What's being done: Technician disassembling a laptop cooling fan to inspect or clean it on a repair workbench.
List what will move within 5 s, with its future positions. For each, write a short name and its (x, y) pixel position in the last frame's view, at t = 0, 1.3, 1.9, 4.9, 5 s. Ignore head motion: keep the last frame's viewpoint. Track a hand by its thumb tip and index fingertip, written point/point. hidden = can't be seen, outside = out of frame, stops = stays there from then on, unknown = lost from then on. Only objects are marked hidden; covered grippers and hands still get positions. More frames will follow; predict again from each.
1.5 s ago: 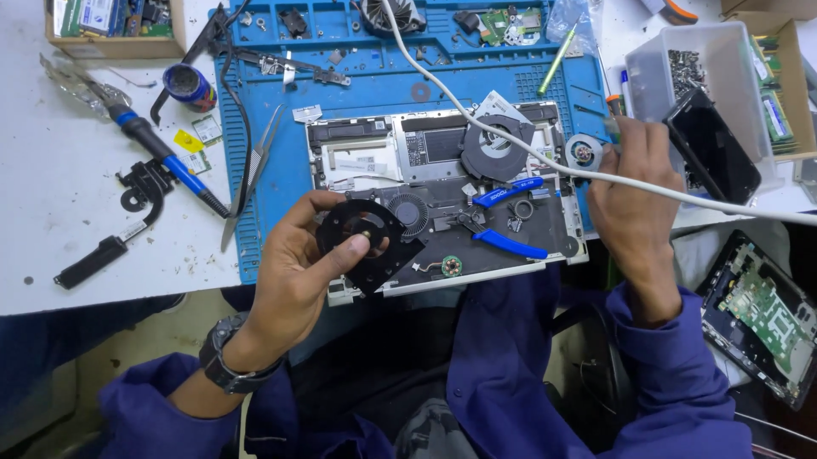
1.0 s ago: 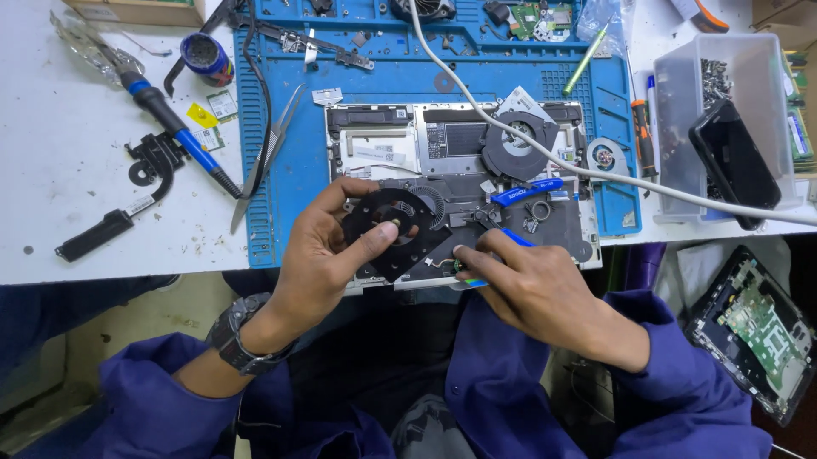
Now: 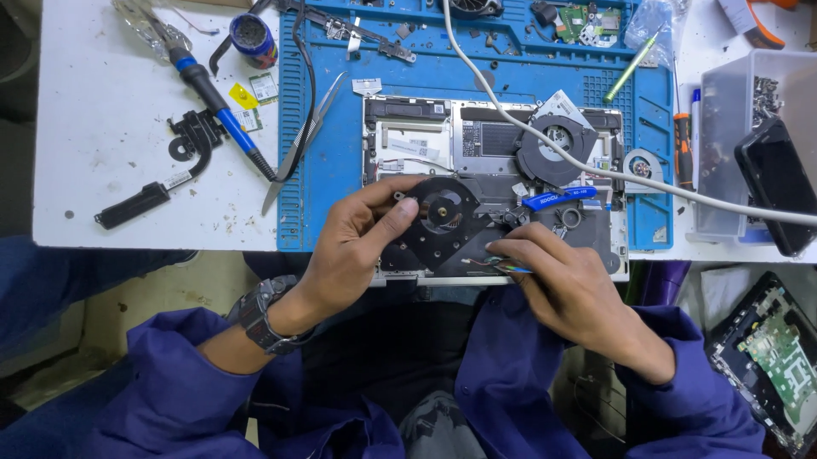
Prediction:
black and silver fan base plate: (438, 226) (486, 280) (465, 256) hidden hidden
round green fan motor board with wire: (500, 265) (583, 252) (565, 273) hidden hidden
white, green and blue glue tube: (516, 270) (647, 252) (629, 266) (716, 329) (730, 347)
left hand: (410, 200)/(431, 175) (450, 298)/(433, 312) (451, 255)/(433, 227) unknown
right hand: (513, 260)/(492, 257) (608, 249)/(589, 242) (587, 268)/(570, 261) (694, 336)/(690, 278) (704, 311)/(706, 293)

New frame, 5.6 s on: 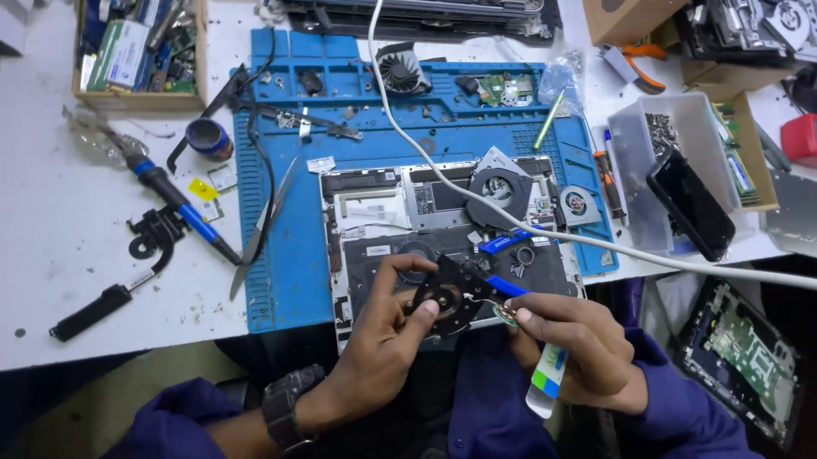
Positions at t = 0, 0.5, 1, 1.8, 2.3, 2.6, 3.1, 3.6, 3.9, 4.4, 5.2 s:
black and silver fan base plate: (451, 297) (410, 293) (386, 311) (395, 323) (418, 320) (414, 312) (413, 314) (405, 315) (404, 318) (402, 317) (413, 315)
round green fan motor board with wire: (507, 315) (466, 302) (524, 342) (517, 386) (506, 375) (494, 350) (452, 321) (421, 308) (413, 305) (409, 306) (417, 309)
white, green and blue glue tube: (549, 372) (503, 357) (568, 397) (560, 425) (550, 419) (531, 409) (487, 376) (453, 367) (449, 363) (455, 367) (473, 308)
left hand: (433, 300)/(432, 269) (409, 325)/(396, 261) (387, 323)/(396, 277) (372, 342)/(368, 354) (383, 321)/(387, 319) (399, 311)/(403, 278) (396, 305)/(405, 274) (396, 304)/(402, 276) (403, 308)/(403, 278) (403, 308)/(401, 278) (411, 312)/(408, 276)
right hand: (509, 326)/(522, 319) (466, 314)/(482, 306) (526, 350)/(538, 336) (527, 396)/(539, 380) (516, 383)/(529, 370) (497, 358)/(515, 353) (465, 344)/(463, 319) (436, 330)/(428, 309) (433, 321)/(419, 308) (434, 325)/(422, 311) (430, 313)/(426, 286)

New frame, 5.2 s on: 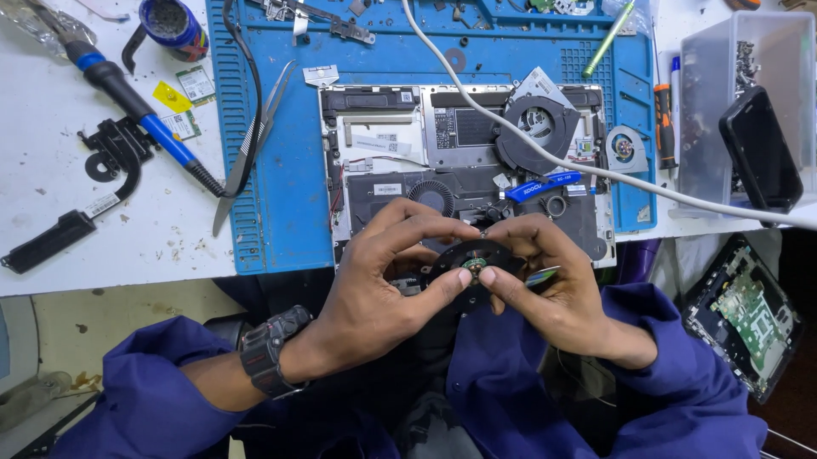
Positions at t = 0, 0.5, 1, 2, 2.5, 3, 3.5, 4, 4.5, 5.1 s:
white, green and blue glue tube: (541, 277) (525, 275) (539, 265) (526, 266) (525, 271) (531, 268) (525, 274) (530, 282) (534, 270) (527, 280)
left hand: (470, 272)/(476, 229) (464, 273)/(453, 238) (470, 270)/(450, 228) (472, 263)/(467, 255) (472, 271)/(468, 248) (472, 269)/(468, 248) (472, 270)/(465, 273) (470, 271)/(461, 272) (473, 272)/(470, 250) (469, 273)/(466, 258)
right hand: (487, 273)/(487, 240) (477, 276)/(484, 248) (494, 267)/(493, 240) (487, 270)/(487, 256) (484, 277)/(490, 256) (492, 272)/(494, 252) (485, 275)/(492, 267) (486, 280)/(493, 268) (488, 277)/(495, 253) (479, 282)/(490, 261)

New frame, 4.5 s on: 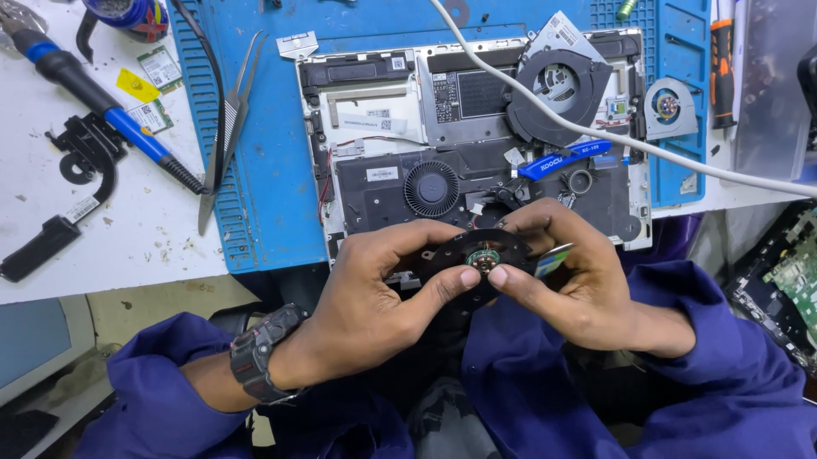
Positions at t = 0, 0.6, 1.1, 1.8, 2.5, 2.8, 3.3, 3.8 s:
white, green and blue glue tube: (550, 261) (542, 273) (538, 266) (543, 266) (560, 240) (561, 234) (578, 243) (557, 275)
left hand: (474, 271)/(473, 242) (471, 270)/(467, 252) (472, 270)/(466, 261) (479, 272)/(478, 250) (477, 284)/(488, 248) (472, 276)/(482, 234) (469, 273)/(479, 234) (464, 282)/(474, 263)
right hand: (496, 270)/(504, 241) (486, 275)/(499, 251) (488, 275)/(498, 254) (494, 271)/(503, 252) (506, 259)/(508, 251) (508, 252)/(506, 248) (527, 259)/(511, 260) (503, 281)/(506, 262)

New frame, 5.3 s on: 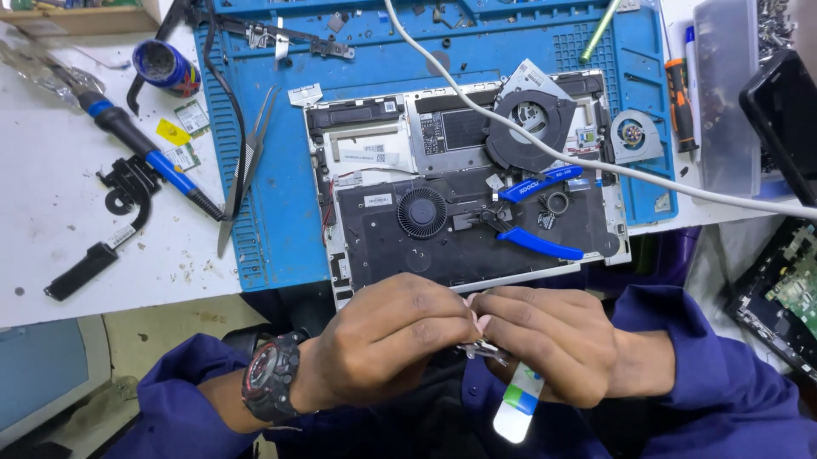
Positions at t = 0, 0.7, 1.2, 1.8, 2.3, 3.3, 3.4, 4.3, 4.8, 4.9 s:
black and silver fan base plate: (479, 347) (468, 309) (459, 297) (465, 286) (463, 286) (467, 301) (466, 307) (462, 307) (485, 346) (485, 346)
round green fan motor board with wire: hidden hidden hidden (474, 287) (463, 287) (474, 303) (475, 309) (473, 306) (494, 349) (494, 347)
white, green and blue glue tube: (521, 395) (545, 357) (519, 345) (531, 325) (523, 318) (530, 338) (531, 350) (548, 332) (645, 139) (647, 129)
left hand: (457, 340)/(476, 329) (454, 304)/(464, 300) (436, 301)/(460, 291) (461, 298)/(464, 270) (457, 301)/(466, 268) (461, 310)/(457, 298) (460, 316)/(456, 307) (461, 319)/(462, 302) (482, 356)/(488, 334) (484, 357)/(489, 336)
right hand: (486, 351)/(485, 323) (478, 322)/(477, 303) (477, 306)/(475, 292) (475, 302)/(478, 284) (472, 297)/(473, 281) (475, 312)/(488, 300) (476, 319)/(490, 305) (493, 324)/(492, 290) (646, 166)/(648, 118) (658, 157)/(648, 98)

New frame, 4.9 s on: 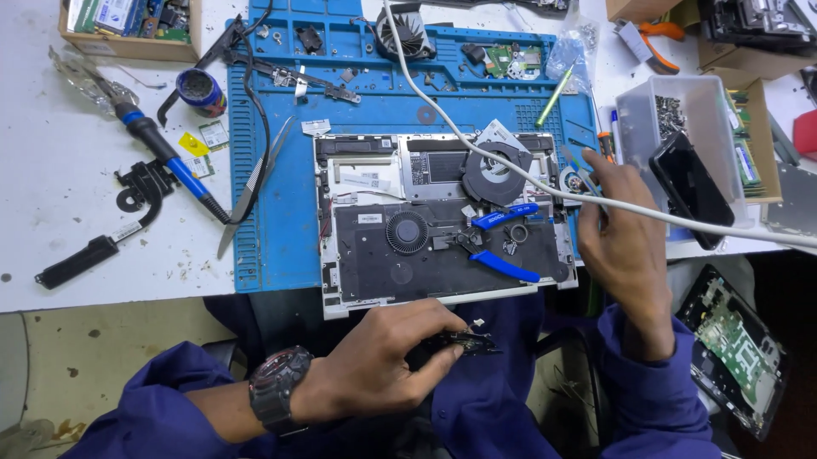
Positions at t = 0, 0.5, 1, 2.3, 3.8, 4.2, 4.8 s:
black and silver fan base plate: (461, 342) (456, 335) (463, 354) (426, 265) (424, 280) (426, 291) (446, 319)
round green fan motor board with wire: (468, 343) (463, 333) (469, 355) (429, 258) hidden hidden hidden
white, green and blue glue tube: (583, 176) (558, 173) (545, 172) stops
round black fan impeller: (407, 231) (407, 231) (405, 232) (459, 274) (432, 287) (435, 299) hidden
left hand: (460, 351)/(464, 334) (459, 342)/(461, 324) (462, 364)/(466, 345) (408, 268)/(418, 239) (434, 300)/(431, 273) (425, 305)/(430, 288) (433, 320)/(447, 306)
right hand: (593, 199)/(584, 155) (566, 190)/(561, 156) (408, 268)/(406, 225) (462, 308)/(470, 279) (445, 299)/(447, 266) (438, 306)/(448, 288) (466, 321)/(453, 305)

